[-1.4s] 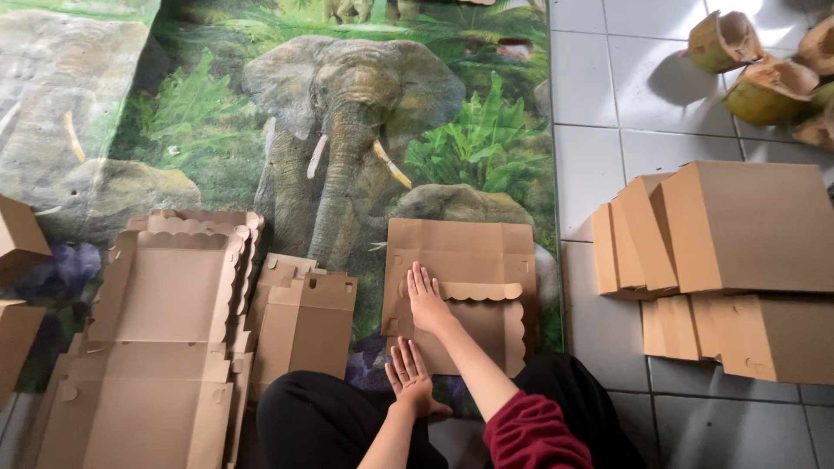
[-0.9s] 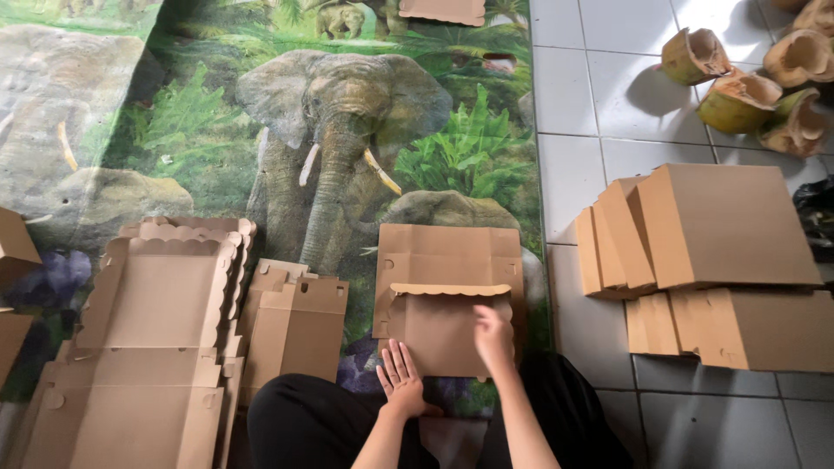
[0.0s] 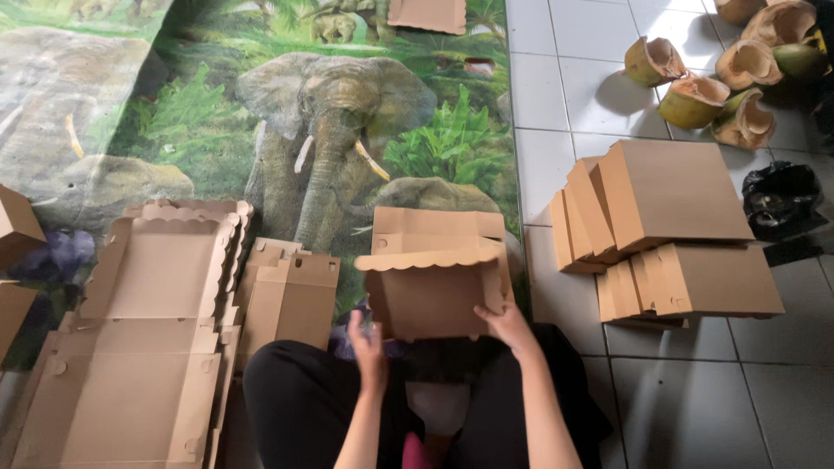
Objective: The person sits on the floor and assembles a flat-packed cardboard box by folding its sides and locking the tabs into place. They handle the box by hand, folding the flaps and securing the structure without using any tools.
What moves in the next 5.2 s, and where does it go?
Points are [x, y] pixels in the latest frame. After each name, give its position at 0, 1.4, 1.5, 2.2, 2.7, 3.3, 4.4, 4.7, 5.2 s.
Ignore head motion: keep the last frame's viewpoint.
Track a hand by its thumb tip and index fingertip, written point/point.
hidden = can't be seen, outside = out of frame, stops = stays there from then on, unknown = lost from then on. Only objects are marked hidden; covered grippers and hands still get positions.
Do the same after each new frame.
brown cardboard box blank with scalloped lid: [437, 278] [425, 255] [426, 253] [440, 245] [435, 243] [428, 244] stops
left hand: [376, 326]/[357, 312] [367, 331]/[360, 324] [367, 330]/[352, 319] [391, 340]/[390, 307] [417, 357]/[411, 319] [429, 356]/[411, 320] stops
right hand: [474, 306]/[480, 309] [488, 296]/[506, 285] [481, 313]/[507, 303] [481, 304]/[492, 288] [444, 313]/[455, 289] [431, 341]/[457, 309] [441, 340]/[472, 321] [441, 333]/[475, 315] [438, 340]/[470, 317]

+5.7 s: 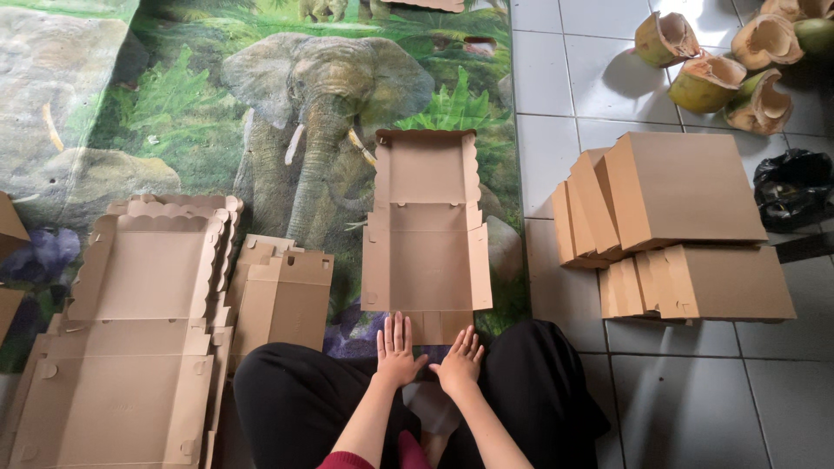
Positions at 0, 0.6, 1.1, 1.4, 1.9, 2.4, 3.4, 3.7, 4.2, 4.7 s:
brown cardboard box blank with scalloped lid: [426, 240] [430, 241] [427, 240] [423, 240] [414, 236] [417, 234] [413, 235] [414, 237] [421, 253] [424, 261]
left hand: [429, 356]/[406, 319] [429, 355]/[406, 319] [428, 356]/[406, 319] [429, 357]/[406, 319] [430, 357]/[412, 317] [432, 360]/[414, 318] [429, 359]/[410, 318] [429, 358]/[410, 320] [417, 368]/[409, 335] [421, 357]/[386, 329]
right hand: [431, 364]/[465, 331] [446, 337]/[473, 323] [471, 318]/[469, 311] [454, 332]/[459, 299] [459, 298]/[459, 269] [455, 264]/[455, 236] [454, 281]/[459, 258] [456, 294]/[452, 285] [451, 317]/[452, 317] [435, 335]/[458, 311]

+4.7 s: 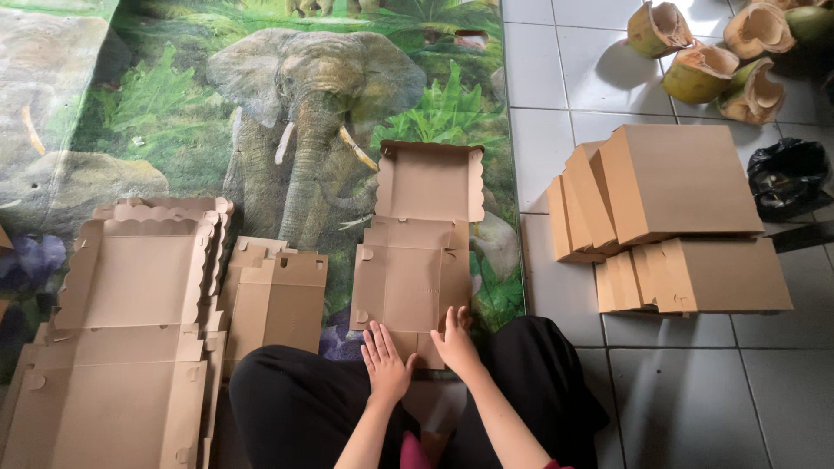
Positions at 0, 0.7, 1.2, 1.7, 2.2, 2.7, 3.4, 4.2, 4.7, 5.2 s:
left hand: [417, 353]/[381, 327] [421, 352]/[382, 324] [421, 350]/[383, 323] [418, 349]/[381, 324] [418, 351]/[381, 324] [362, 319]/[353, 313] [420, 361]/[412, 328] [433, 371]/[408, 335] [434, 371]/[408, 325] [433, 370]/[409, 322]
right hand: [432, 331]/[454, 306] [434, 293]/[449, 271] [438, 266]/[451, 243] [434, 289]/[451, 269] [434, 326]/[452, 311] [422, 349]/[452, 312] [412, 326]/[405, 297] [403, 314]/[379, 278] [400, 282]/[380, 252] [399, 278]/[379, 246]

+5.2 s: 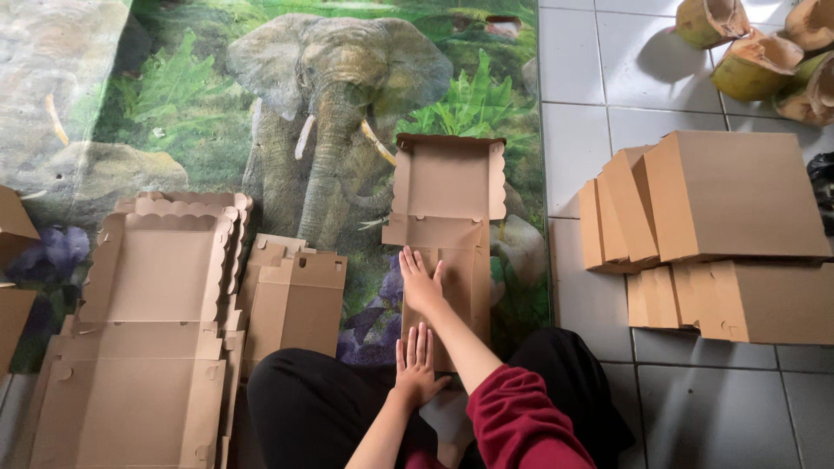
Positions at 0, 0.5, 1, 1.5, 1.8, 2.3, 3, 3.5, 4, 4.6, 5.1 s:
left hand: [451, 379]/[429, 331] [448, 375]/[434, 340] [437, 373]/[436, 336] [440, 372]/[438, 340] [441, 373]/[439, 345] [452, 377]/[428, 335] [452, 377]/[428, 330] [449, 374]/[439, 344] [452, 378]/[428, 330] stops
right hand: [421, 286]/[401, 251] [416, 322]/[407, 291] [412, 346]/[406, 319] [404, 346]/[405, 318] [408, 342]/[400, 309] [417, 298]/[404, 265] [413, 274]/[406, 243] [414, 309]/[404, 278] [504, 274]/[490, 258] [481, 257]/[481, 226] [480, 262]/[482, 234]

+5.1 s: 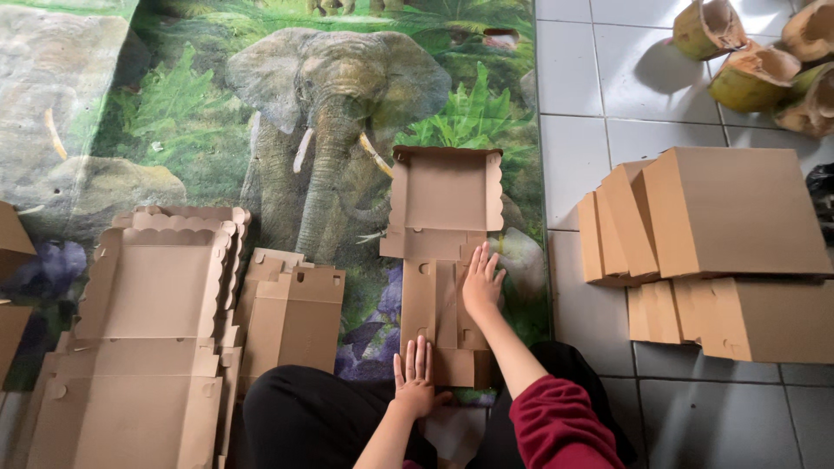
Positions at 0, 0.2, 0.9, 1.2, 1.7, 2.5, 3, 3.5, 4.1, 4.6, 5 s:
brown cardboard box blank with scalloped lid: [444, 266] [442, 266] [445, 268] [446, 283] [448, 284] [449, 279] [446, 274] stops
left hand: [452, 397]/[428, 345] [451, 395]/[426, 345] [445, 391]/[428, 349] [421, 379]/[424, 355] [423, 395]/[411, 363] [436, 387]/[417, 359] [441, 388]/[418, 357] [438, 389]/[414, 351] stops
right hand: [478, 276]/[480, 248] [472, 288]/[476, 263] [483, 339]/[472, 319] [477, 370]/[479, 336] [463, 370]/[474, 339] [451, 368]/[464, 335] [404, 325]/[392, 303] [414, 296]/[392, 258] [406, 290]/[387, 262] [418, 283]/[409, 256] [415, 273]/[407, 243]

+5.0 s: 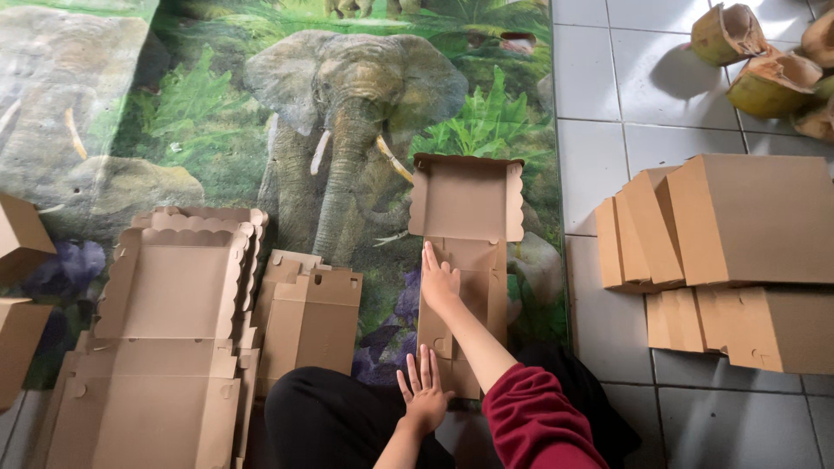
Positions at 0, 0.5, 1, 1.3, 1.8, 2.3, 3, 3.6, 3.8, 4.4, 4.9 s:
right hand: [433, 277]/[425, 247] [432, 266]/[424, 235] [431, 294]/[424, 262] [433, 291]/[423, 254] [432, 268]/[424, 234] [428, 286]/[421, 256] [425, 343]/[424, 309] [432, 302]/[426, 265] [435, 284]/[426, 246] [424, 284]/[420, 256] [434, 364]/[432, 333]

